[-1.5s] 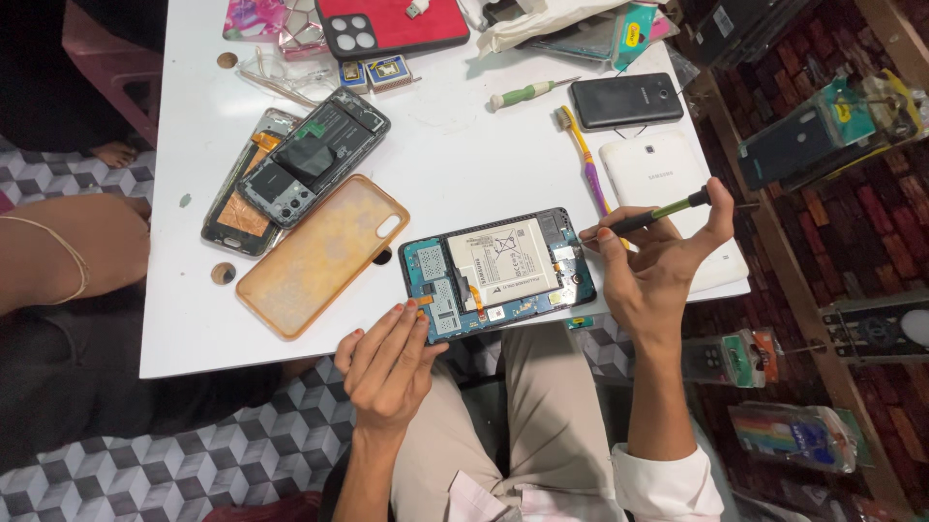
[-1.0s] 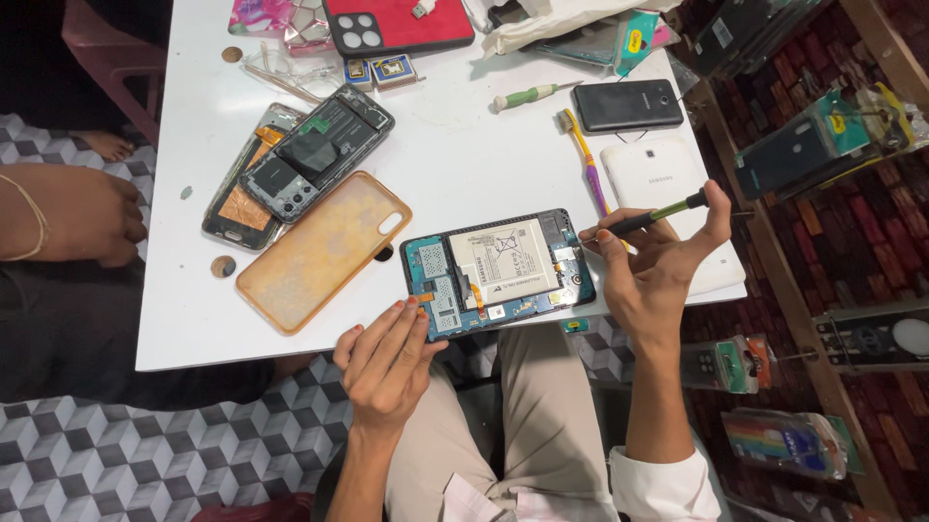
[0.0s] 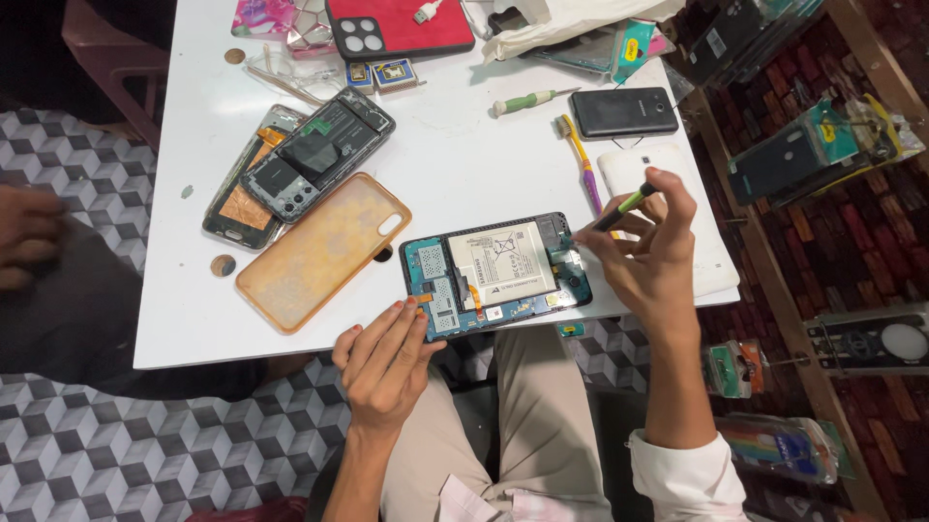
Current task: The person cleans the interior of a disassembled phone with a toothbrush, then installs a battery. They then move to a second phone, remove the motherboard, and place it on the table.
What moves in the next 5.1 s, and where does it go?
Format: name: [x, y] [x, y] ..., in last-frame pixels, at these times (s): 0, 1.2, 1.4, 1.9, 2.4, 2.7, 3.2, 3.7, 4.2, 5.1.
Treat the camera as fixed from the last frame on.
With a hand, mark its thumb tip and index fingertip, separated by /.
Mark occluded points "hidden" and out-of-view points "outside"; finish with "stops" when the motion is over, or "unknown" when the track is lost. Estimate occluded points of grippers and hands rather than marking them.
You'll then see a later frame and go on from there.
black and green screwdriver: [618, 212] [617, 207] [615, 202] [623, 199] [622, 201] [621, 204] [629, 196] [632, 202] [646, 196] [640, 196]
left hand: [435, 334]/[424, 317] [436, 334]/[424, 314] [436, 334]/[424, 315] [436, 334]/[422, 314] [583, 342]/[557, 291] [592, 327]/[551, 269] [593, 326]/[555, 266] [597, 318]/[555, 265] [581, 296]/[561, 269] [575, 288]/[567, 256]
right hand: [581, 230]/[645, 166] [591, 231]/[644, 156] [590, 225]/[640, 156] [599, 225]/[648, 150] [594, 224]/[653, 152] [591, 230]/[649, 164] [598, 226]/[651, 153] [597, 231]/[656, 158] [610, 221]/[684, 157] [605, 222]/[676, 156]

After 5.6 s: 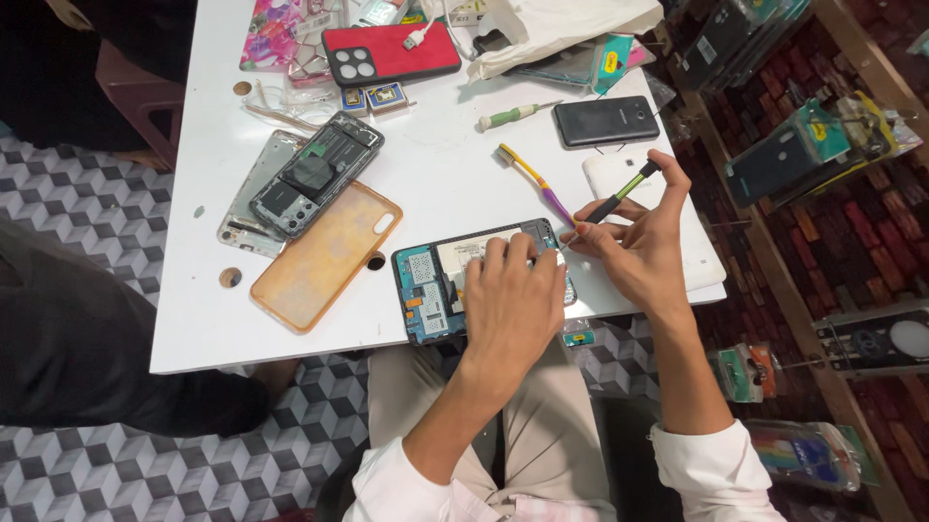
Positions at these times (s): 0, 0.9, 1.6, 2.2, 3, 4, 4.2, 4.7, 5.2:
black and green screwdriver: [617, 197] [616, 200] [668, 232] [653, 237] [663, 235] [466, 241] [474, 239] [481, 239] [474, 245]
yellow and purple toothbrush: [546, 191] [535, 206] [540, 211] stops
left hand: [560, 274]/[547, 263] [549, 266]/[549, 252] [445, 236]/[437, 235] [284, 289]/[281, 280] [435, 348]/[370, 288] [423, 347]/[404, 330] [422, 345]/[402, 327] [413, 345]/[399, 328] [426, 348]/[383, 319]
right hand: [585, 223]/[649, 156] [584, 226]/[648, 158] [624, 238]/[730, 205] [611, 246]/[709, 215] [621, 240]/[727, 216] [452, 263]/[492, 198] [458, 255]/[506, 206] [460, 252]/[518, 205] [451, 264]/[508, 201]

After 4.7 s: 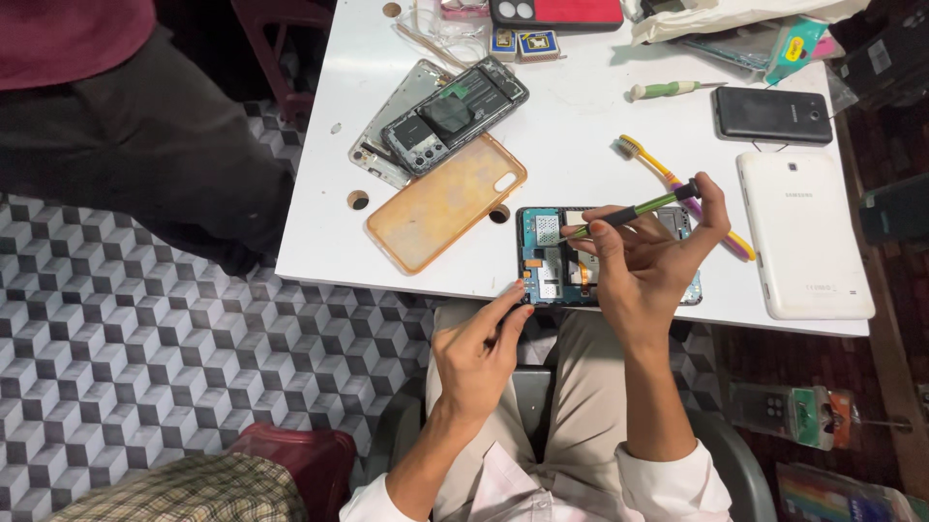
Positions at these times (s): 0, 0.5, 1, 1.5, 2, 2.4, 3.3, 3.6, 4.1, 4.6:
black and green screwdriver: [631, 213] [622, 218] [613, 222] [595, 233] [733, 254] [760, 291] [763, 325] [770, 332] [721, 298] [705, 285]
opened tablet with exposed battery: [608, 257] [610, 260] [611, 260] [612, 258] [610, 263] [613, 263] [611, 267] [610, 275] [606, 274] [604, 271]
left hand: [524, 306]/[516, 286] [537, 312]/[502, 273] [541, 312]/[513, 284] [532, 313]/[504, 272] [528, 313]/[505, 275] [545, 319]/[520, 281] [555, 333]/[525, 303] [545, 331]/[522, 299] stops
right hand: [601, 222]/[690, 184] [590, 232]/[678, 178] [586, 237]/[666, 179] [568, 252]/[631, 191] [697, 252]/[805, 228] [739, 292]/[734, 282] [704, 311]/[722, 297] [708, 323]/[728, 319] [685, 300]/[722, 276] [677, 279]/[705, 274]

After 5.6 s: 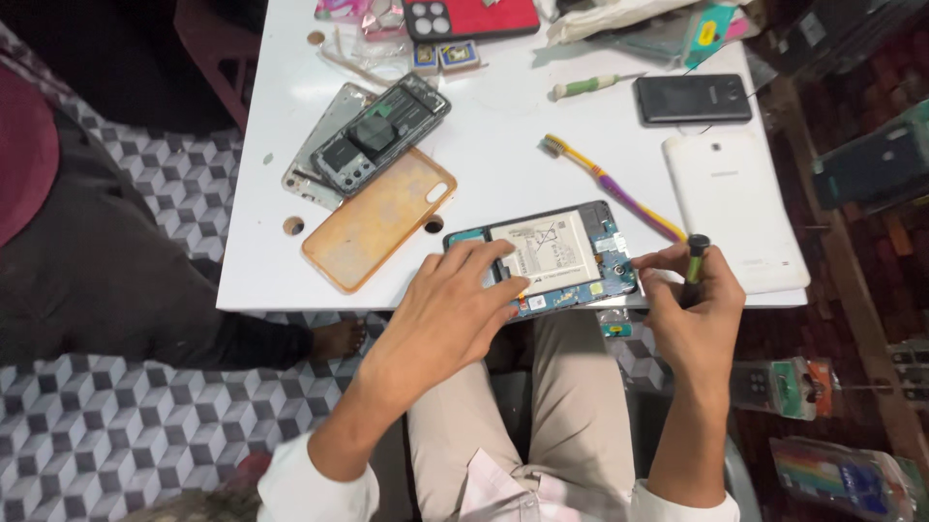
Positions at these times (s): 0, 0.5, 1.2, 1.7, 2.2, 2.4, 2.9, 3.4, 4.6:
left hand: [507, 317]/[519, 286] [500, 303]/[515, 299] [500, 294]/[509, 293] [520, 281]/[515, 268] [456, 272]/[457, 236] [485, 323]/[457, 262] [488, 325]/[453, 284] [491, 322]/[457, 276] [478, 305]/[451, 287]

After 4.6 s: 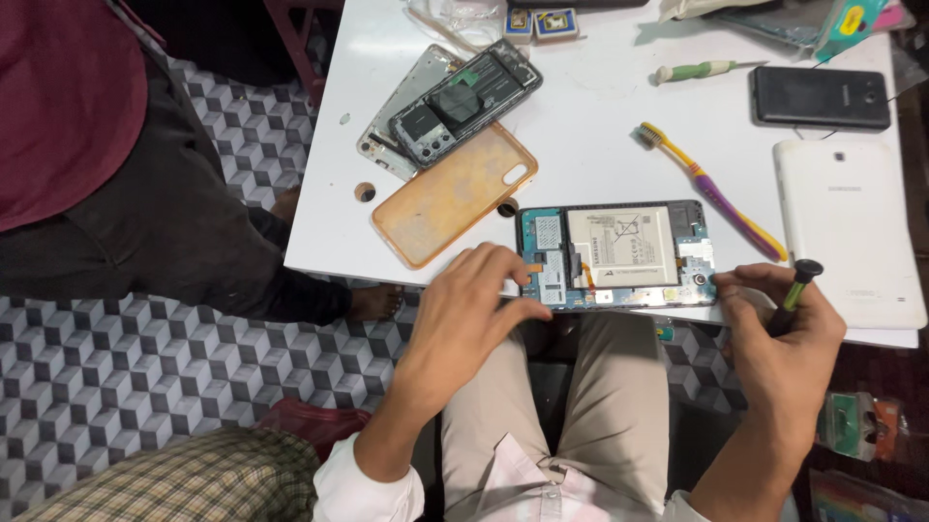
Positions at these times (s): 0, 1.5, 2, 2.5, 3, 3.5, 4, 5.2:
black and green screwdriver: [790, 300] [733, 343] [724, 417] [816, 383] [671, 372] [631, 364] [759, 253] [762, 245]
opened tablet with exposed battery: [615, 255] [644, 254] [568, 272] [479, 304] [590, 293] [640, 240] [627, 242] [616, 231]
left hand: [544, 300]/[517, 276] [593, 329]/[542, 269] [594, 323]/[606, 326] [431, 336]/[462, 323] [553, 296]/[547, 313] [602, 274]/[554, 213] [578, 299]/[555, 216] [554, 202]/[561, 184]
right hand: [728, 291]/[738, 272] [689, 331]/[749, 287] [680, 387]/[694, 374] [761, 348]/[766, 347] [614, 384]/[660, 307] [604, 355]/[603, 329] [708, 235]/[733, 213] [714, 246]/[737, 216]

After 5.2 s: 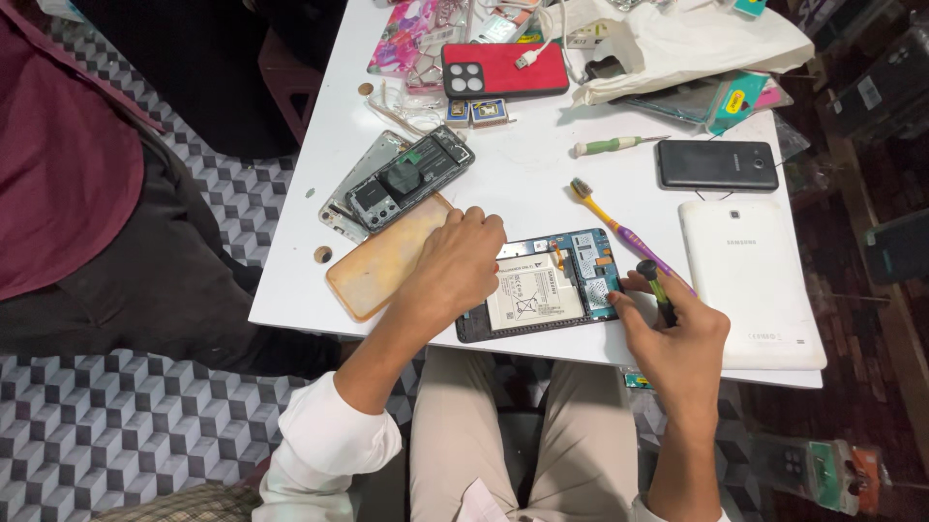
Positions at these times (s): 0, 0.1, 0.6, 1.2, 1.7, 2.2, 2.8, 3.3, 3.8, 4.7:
black and green screwdriver: [659, 294] [663, 296] [659, 293] [654, 293] [658, 293] [718, 296] [715, 293] [678, 285] [682, 288] [676, 313]
left hand: [485, 262]/[490, 246] [487, 263]/[492, 246] [560, 285]/[536, 246] [557, 286]/[510, 241] [502, 271]/[528, 242] [477, 272]/[492, 253] [472, 275]/[490, 256] [542, 266]/[540, 239] [524, 249]/[535, 241] [580, 273]/[604, 252]
right hand: [620, 297]/[637, 270] [620, 294]/[639, 265] [620, 294]/[638, 268] [616, 296]/[633, 273] [606, 300]/[634, 268] [690, 295]/[683, 295] [658, 297]/[684, 287] [650, 295]/[653, 285] [654, 292]/[662, 296] [639, 303]/[653, 296]

